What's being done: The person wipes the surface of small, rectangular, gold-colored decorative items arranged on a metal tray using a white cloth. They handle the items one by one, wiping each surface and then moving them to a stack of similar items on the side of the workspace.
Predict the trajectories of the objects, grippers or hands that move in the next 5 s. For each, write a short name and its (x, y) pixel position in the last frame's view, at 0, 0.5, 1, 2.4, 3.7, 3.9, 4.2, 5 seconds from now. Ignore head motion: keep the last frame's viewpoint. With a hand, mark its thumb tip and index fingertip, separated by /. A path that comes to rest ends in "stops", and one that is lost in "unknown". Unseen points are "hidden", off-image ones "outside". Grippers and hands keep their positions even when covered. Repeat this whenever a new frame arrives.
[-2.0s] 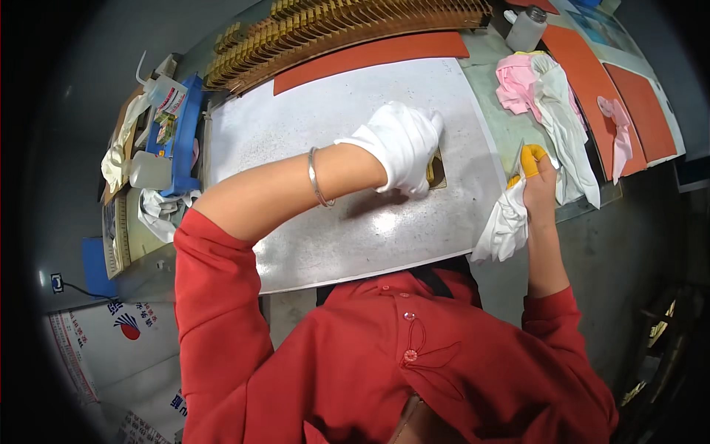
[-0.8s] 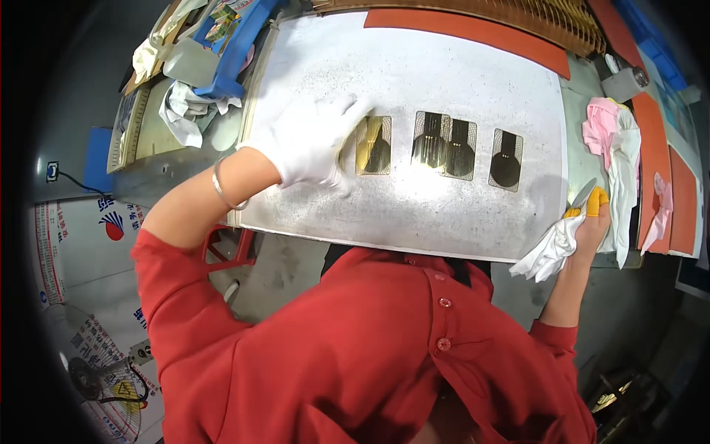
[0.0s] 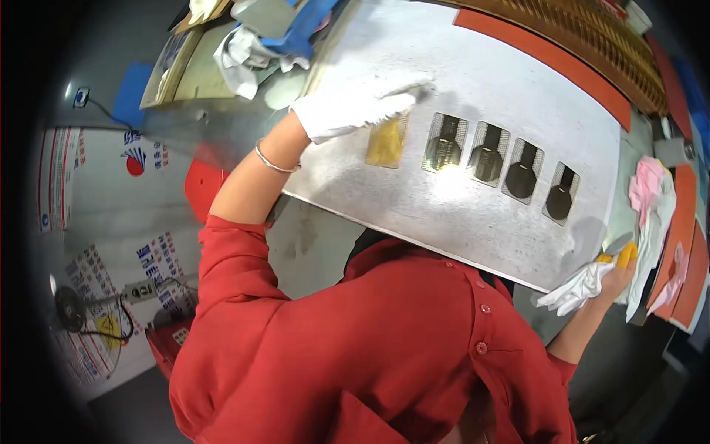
white wiping cloth: (577, 289) (582, 286) (578, 286) (571, 284) (564, 282) (543, 265) (473, 165) outside
round gray pad: (618, 244) (621, 241) (620, 242) (613, 239) (602, 222) (566, 198) (427, 97) outside
left hand: (421, 122)/(429, 84) (403, 119)/(415, 94) (454, 127)/(458, 99) (597, 184)/(569, 141) (567, 295)/(554, 267) (547, 251)/(542, 169) (466, 131)/(434, 70) (291, 12)/(263, 8)
right hand: (626, 246)/(624, 238) (628, 245)/(626, 237) (627, 244)/(625, 237) (622, 237)/(619, 232) (617, 220)/(609, 207) (581, 181)/(564, 179) (436, 83)/(426, 82) outside

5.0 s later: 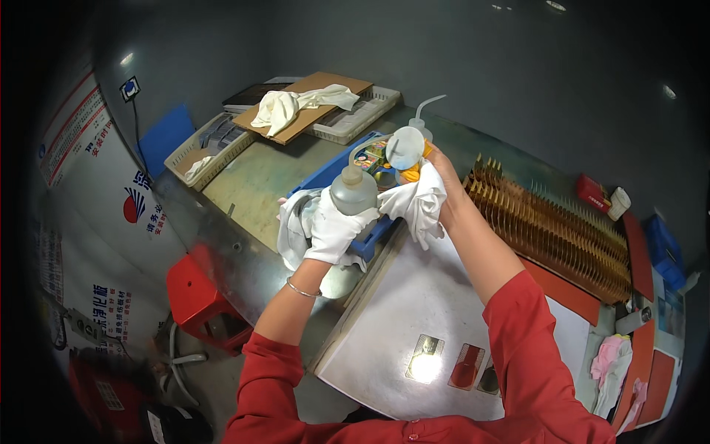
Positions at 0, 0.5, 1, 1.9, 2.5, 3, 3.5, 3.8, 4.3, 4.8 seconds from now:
white wiping cloth: (419, 204) (413, 196) (414, 199) (583, 416) outside (553, 438) (546, 418) (541, 420) (532, 431) (522, 438)
round gray pad: (405, 148) (403, 137) (412, 135) hidden hidden hidden hidden hidden hidden hidden
left hand: (378, 212)/(351, 185) (373, 212)/(353, 187) (371, 211)/(346, 182) (609, 373)/(615, 370) (613, 371)/(617, 369) (533, 394)/(557, 357) (521, 396)/(538, 359) (521, 394)/(539, 358) (521, 398)/(541, 361) (512, 410)/(542, 360)
right hand: (416, 141)/(406, 135) (417, 128)/(400, 128) (438, 141)/(417, 139) (601, 385)/(604, 384) (591, 428)/(593, 421) (560, 403)/(563, 397) (542, 364)/(547, 361) (540, 373)/(545, 371) (532, 388)/(539, 387) (524, 403)/(531, 406)

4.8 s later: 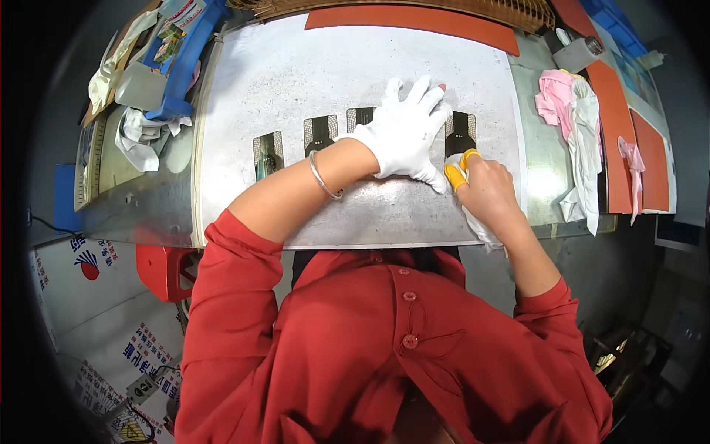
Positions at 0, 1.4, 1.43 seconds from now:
white wiping cloth: (479, 223) (453, 216) (453, 216)
left hand: (438, 184)/(446, 105) (400, 170)/(396, 102) (399, 172)/(397, 101)
right hand: (454, 171)/(469, 174) (416, 151)/(424, 145) (417, 155)/(424, 149)

